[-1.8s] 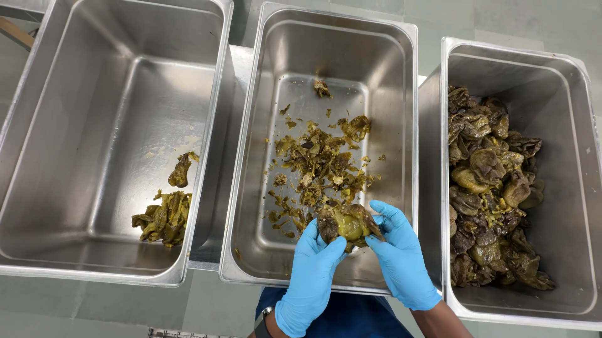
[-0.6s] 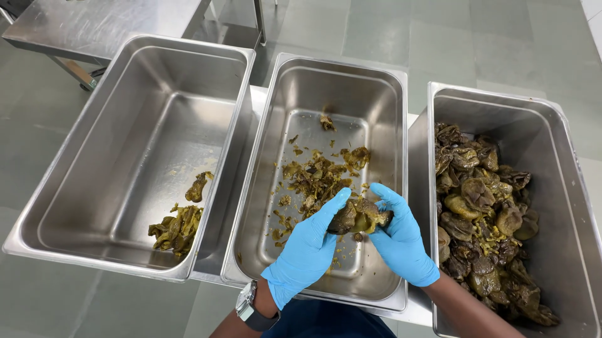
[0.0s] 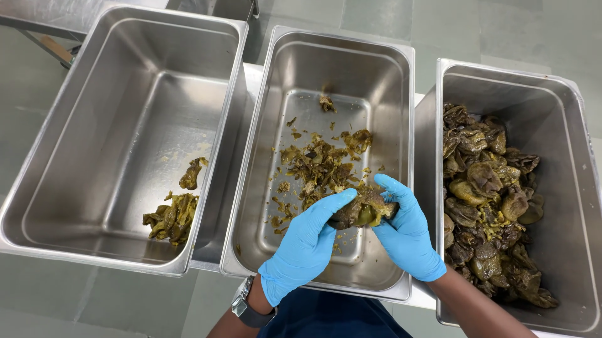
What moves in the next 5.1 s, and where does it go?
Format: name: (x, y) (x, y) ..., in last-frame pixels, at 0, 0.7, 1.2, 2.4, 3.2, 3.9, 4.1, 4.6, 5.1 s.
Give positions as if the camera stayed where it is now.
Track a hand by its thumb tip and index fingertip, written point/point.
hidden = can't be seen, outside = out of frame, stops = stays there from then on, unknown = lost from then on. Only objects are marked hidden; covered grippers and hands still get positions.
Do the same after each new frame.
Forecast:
roasted green pepper: (363, 209) (350, 209) (351, 199) (357, 216) (349, 226) (349, 221) (350, 224) (353, 232) (351, 230)
left hand: (328, 230)/(350, 193) (327, 213)/(336, 198) (330, 220)/(337, 182) (331, 209)/(340, 198) (335, 213)/(345, 209) (334, 211)/(338, 202) (337, 212)/(341, 198) (346, 224)/(347, 217) (335, 216)/(342, 213)
right hand: (370, 220)/(379, 181) (374, 222)/(365, 185) (372, 210)/(368, 178) (385, 206)/(378, 197) (371, 227)/(358, 212) (374, 210)/(366, 207) (372, 215)/(363, 207) (369, 218)/(359, 214) (376, 207)/(358, 206)

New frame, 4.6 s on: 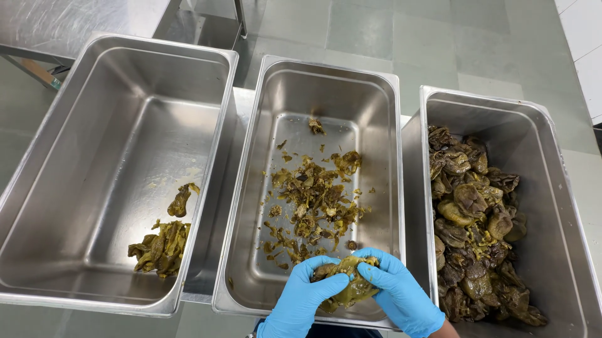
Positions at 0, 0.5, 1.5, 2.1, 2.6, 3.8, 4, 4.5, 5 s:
roasted green pepper: (350, 282) (348, 284) (355, 288) (358, 287) (359, 282) (355, 296) (357, 290) (362, 273) (359, 270)
left hand: (342, 277)/(343, 266) (331, 271)/(338, 264) (325, 270)/(329, 259) (316, 266)/(324, 249) (316, 267)/(324, 250) (340, 276)/(349, 269) (339, 272)/(344, 270) (313, 253)/(330, 248) (314, 269)/(310, 239)
right hand: (366, 265)/(354, 259) (373, 257)/(354, 255) (380, 265)/(364, 255) (383, 265)/(363, 253) (384, 258)/(363, 242) (364, 274)/(357, 266) (364, 274)/(360, 265) (373, 256)/(358, 243) (362, 269)/(360, 233)

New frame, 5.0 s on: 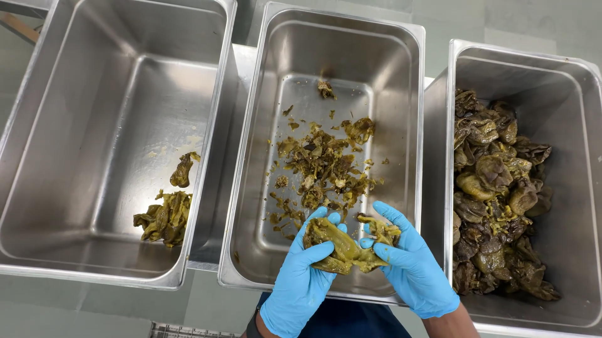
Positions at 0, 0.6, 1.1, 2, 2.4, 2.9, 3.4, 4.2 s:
roasted green pepper: (374, 246) (384, 249) (394, 240) (366, 250) (353, 247) (354, 260) (343, 247) (339, 251)
roasted green pepper piece: (332, 246) (323, 244) (283, 223) (295, 210) stops
left hand: (326, 243)/(323, 211) (314, 235)/(313, 207) (264, 216)/(267, 196) (341, 260)/(329, 223) (335, 262)/(342, 248) (328, 253)/(333, 226) (334, 284)/(340, 226) (330, 285)/(337, 230)
right hand: (378, 246)/(377, 207) (389, 254)/(382, 211) (391, 251)/(398, 211) (381, 250)/(366, 218) (363, 253)/(363, 213) (365, 259)/(358, 225) (354, 247)/(370, 198) (366, 220)/(370, 201)

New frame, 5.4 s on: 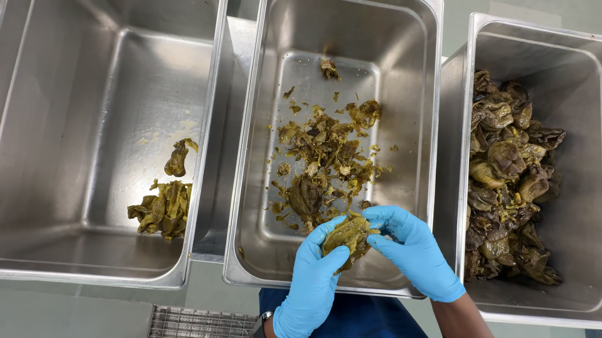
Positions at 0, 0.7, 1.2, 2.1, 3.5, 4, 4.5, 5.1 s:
roasted green pepper: (348, 239) (343, 237) (339, 235) (341, 235) (341, 236) (341, 237) (341, 236) (344, 226)
left hand: (344, 249)/(343, 221) (328, 244)/(337, 217) (322, 238)/(334, 214) (326, 241)/(338, 213) (333, 237)/(341, 215) (331, 236)/(341, 216) (332, 237)/(340, 216) (317, 230)/(331, 203)
right hand: (371, 239)/(365, 216) (374, 235)/(381, 216) (371, 234)/(368, 214) (376, 238)/(375, 203) (363, 238)/(371, 219) (366, 237)/(369, 219) (360, 240)/(362, 213) (376, 257)/(366, 237)

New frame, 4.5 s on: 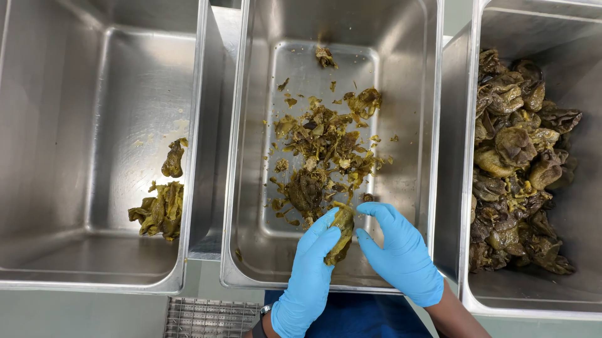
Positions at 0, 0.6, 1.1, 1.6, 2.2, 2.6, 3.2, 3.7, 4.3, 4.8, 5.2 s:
roasted green pepper: (340, 232) (341, 224) (339, 220) (345, 219) (345, 218) (345, 217) (342, 214) (342, 213) (374, 203) (395, 197) (394, 189)
left hand: (330, 234)/(339, 211) (312, 229)/(328, 200) (300, 224)/(326, 196) (317, 242)/(330, 214) (302, 242)/(329, 216) (305, 242)/(332, 214) (291, 232)/(328, 198) (302, 238)/(324, 206) (389, 258)/(367, 212) (422, 280)/(372, 209) (425, 293)/(374, 214)
right hand: (360, 236)/(361, 208) (377, 253)/(365, 232) (369, 254)/(366, 227) (365, 278)/(358, 260) (364, 282)/(350, 246) (360, 282)/(348, 260) (361, 277)/(349, 247) (361, 265)/(370, 261) (390, 221)/(361, 211) (406, 192)/(385, 194) (409, 194)/(394, 186)

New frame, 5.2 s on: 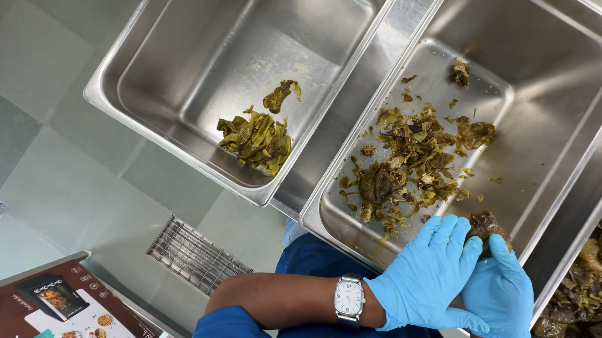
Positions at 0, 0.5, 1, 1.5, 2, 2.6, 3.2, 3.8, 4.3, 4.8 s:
roasted green pepper: (484, 228) (490, 242) (487, 248) (492, 248) (480, 238) (482, 240) (485, 243) (468, 247) (455, 250) (429, 261)
left hand: (483, 330)/(469, 236) (467, 316)/(453, 229) (464, 317)/(449, 229) (473, 312)/(459, 231) (460, 310)/(454, 234) (457, 310)/(454, 237) (458, 313)/(452, 238) (461, 266)/(456, 215) (436, 237)/(436, 237) (417, 204)/(467, 236)
right hand: (501, 240)/(485, 226) (510, 245)/(504, 226) (506, 250)/(505, 233) (504, 249)/(507, 231) (497, 247)/(495, 229) (496, 247)/(495, 231) (498, 248)/(498, 227) (503, 260)/(478, 230) (457, 258)/(463, 237) (441, 267)/(446, 234)

